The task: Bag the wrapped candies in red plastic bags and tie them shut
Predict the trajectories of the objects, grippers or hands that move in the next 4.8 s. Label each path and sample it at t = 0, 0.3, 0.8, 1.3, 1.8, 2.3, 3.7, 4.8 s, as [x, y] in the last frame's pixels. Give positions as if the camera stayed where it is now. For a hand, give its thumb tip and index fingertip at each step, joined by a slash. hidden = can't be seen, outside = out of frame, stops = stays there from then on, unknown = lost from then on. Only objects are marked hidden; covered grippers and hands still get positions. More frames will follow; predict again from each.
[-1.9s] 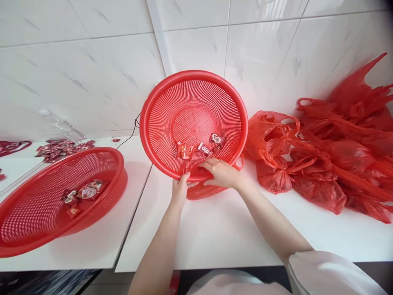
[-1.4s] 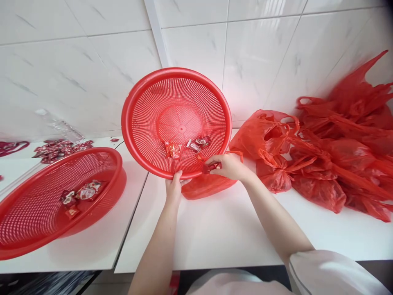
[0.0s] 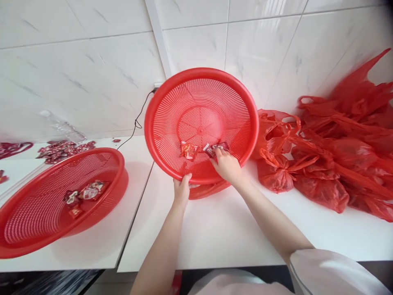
red plastic colander basket: [201, 125] [214, 131] [176, 129] [196, 124] [169, 129] [201, 120] [210, 131] [166, 129]
orange-red candy packet: [189, 151] [189, 151] [189, 151] [189, 151] [189, 151] [189, 151] [199, 169] [215, 155]
brown and white wrapped candy: [209, 151] [207, 161] [208, 166] [207, 170] [205, 175] hidden hidden hidden
small red wrapped candy: [205, 151] [205, 151] [205, 151] [205, 151] [218, 165] hidden hidden hidden
left hand: [191, 173]/[188, 168] [195, 175]/[193, 169] [181, 171]/[181, 170] [189, 173]/[188, 170] [178, 172]/[181, 174] [191, 173]/[189, 170] [194, 176]/[192, 169] [169, 172]/[164, 168]
right hand: [212, 159]/[213, 153] [207, 166]/[207, 163] [211, 172]/[213, 171] [209, 168]/[209, 158] [213, 171]/[209, 168] [214, 160]/[213, 151] [198, 184]/[195, 165] [217, 154]/[222, 162]

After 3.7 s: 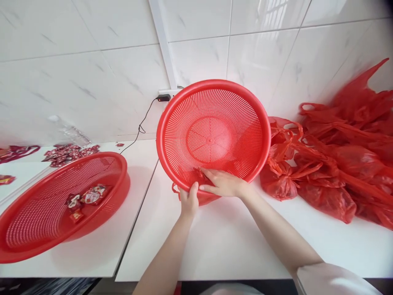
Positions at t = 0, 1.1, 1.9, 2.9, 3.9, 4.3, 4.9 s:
red plastic colander basket: [212, 137] [170, 135] [170, 137] [172, 137] [171, 139] [172, 139] [165, 141]
orange-red candy packet: [201, 175] [218, 161] [218, 165] [216, 162] [214, 166] [217, 170] hidden
left hand: [196, 182]/[194, 174] [171, 177]/[167, 173] [172, 178]/[167, 173] [172, 178]/[168, 172] [172, 177]/[167, 172] [173, 177]/[167, 171] [170, 176]/[162, 170]
right hand: [200, 190]/[198, 171] [219, 160]/[224, 168] [219, 154]/[220, 167] [212, 165]/[212, 165] [213, 163]/[210, 168] [215, 161]/[213, 166] [213, 166]/[209, 169]

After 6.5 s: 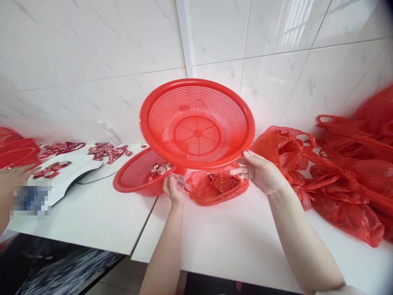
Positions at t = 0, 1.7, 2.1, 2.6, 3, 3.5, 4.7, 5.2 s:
red plastic colander basket: [197, 125] [110, 190] stops
red plastic colander basket: [147, 173] [188, 149] stops
red plastic bag: [217, 186] [217, 186] [218, 180] [228, 193] [234, 194] [224, 193] [229, 188] [228, 187]
left hand: [172, 177]/[176, 178] [194, 181]/[192, 184] [188, 171]/[185, 171] [232, 178]/[229, 156] [237, 165]/[236, 178] [226, 156]/[237, 157] [228, 157]/[237, 175] [220, 153]/[232, 153]
right hand: [242, 152]/[235, 154] [205, 174]/[201, 162] [256, 157]/[254, 148] [250, 159]/[247, 144] [243, 164]/[234, 149] [259, 147]/[261, 148] [235, 176]/[229, 149] [233, 166]/[225, 161]

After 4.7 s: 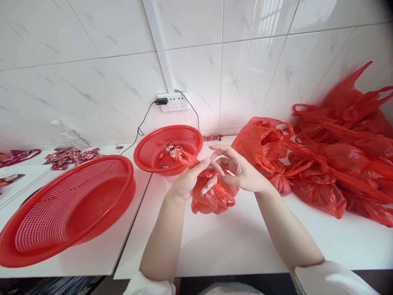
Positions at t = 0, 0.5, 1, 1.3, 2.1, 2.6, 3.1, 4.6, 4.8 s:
red plastic bag: [214, 193] [212, 191] [216, 170] [222, 174] [216, 184] [217, 193] [218, 184] [219, 178] [216, 180]
left hand: [210, 157]/[221, 175] [202, 154]/[215, 151] [188, 152]/[193, 145] [196, 156]/[201, 153] [205, 182]/[197, 183] [214, 189]/[213, 187] [205, 187]/[192, 186] [196, 168]/[192, 165] [198, 169]/[196, 166]
right hand: [220, 177]/[211, 148] [217, 167]/[208, 161] [252, 145]/[250, 157] [253, 148]/[252, 160] [240, 173]/[234, 176] [223, 185]/[223, 184] [234, 165]/[230, 165] [217, 181]/[215, 171] [221, 189]/[218, 191]

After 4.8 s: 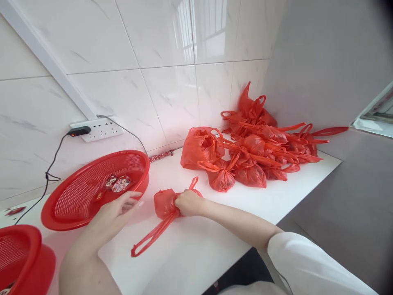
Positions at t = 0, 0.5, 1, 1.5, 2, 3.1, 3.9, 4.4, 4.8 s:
red plastic bag: [168, 205] [255, 126] [264, 132] [264, 132] hidden hidden hidden hidden hidden
red plastic bag: hidden hidden hidden [198, 154] hidden [173, 184] [146, 204] [133, 205] [149, 208]
left hand: [141, 203]/[141, 199] [141, 203]/[141, 198] [144, 204]/[143, 199] [148, 206]/[149, 199] [149, 199]/[152, 194] [159, 226]/[143, 230] [141, 191]/[149, 189] [120, 198]/[150, 187] [127, 205]/[155, 191]
right hand: [178, 211]/[176, 214] [265, 132]/[262, 121] [241, 128]/[240, 129] [196, 157]/[197, 151] unknown

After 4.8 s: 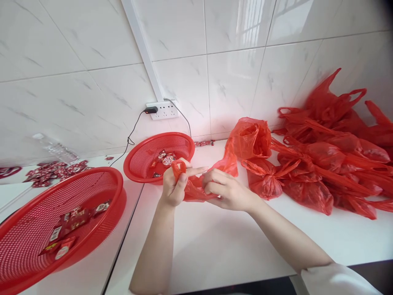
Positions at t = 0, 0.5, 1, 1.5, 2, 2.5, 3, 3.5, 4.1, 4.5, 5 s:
red plastic colander basket: [159, 157] [159, 157] [159, 157] [159, 157] [159, 157] [159, 157] [164, 155] [180, 144] [199, 148] [190, 144] [186, 143]
red plastic bag: [201, 184] [200, 198] [203, 185] [209, 192] [207, 196] [202, 198] [201, 197] [206, 204] stops
red and white candy packet: [169, 159] [169, 159] [169, 159] [169, 159] [169, 159] [169, 159] [169, 159] [169, 159] [205, 169] [215, 150] [215, 156]
left hand: [187, 175]/[205, 171] [172, 174]/[192, 175] [167, 186]/[186, 176] [194, 201]/[197, 184] [200, 207]/[205, 188] [170, 171]/[181, 177] [175, 183]/[175, 178] [186, 187]/[188, 181] [196, 191]/[198, 183] [191, 188]/[193, 181] [189, 187]/[192, 180]
right hand: [204, 195]/[207, 197] [207, 187]/[210, 197] [213, 189]/[211, 172] [231, 189]/[223, 183] [210, 203]/[199, 185] [209, 189]/[205, 181] [208, 190]/[202, 187] [212, 157]/[207, 150] [214, 173]/[208, 171] [210, 157]/[210, 155] [219, 148]/[215, 153]

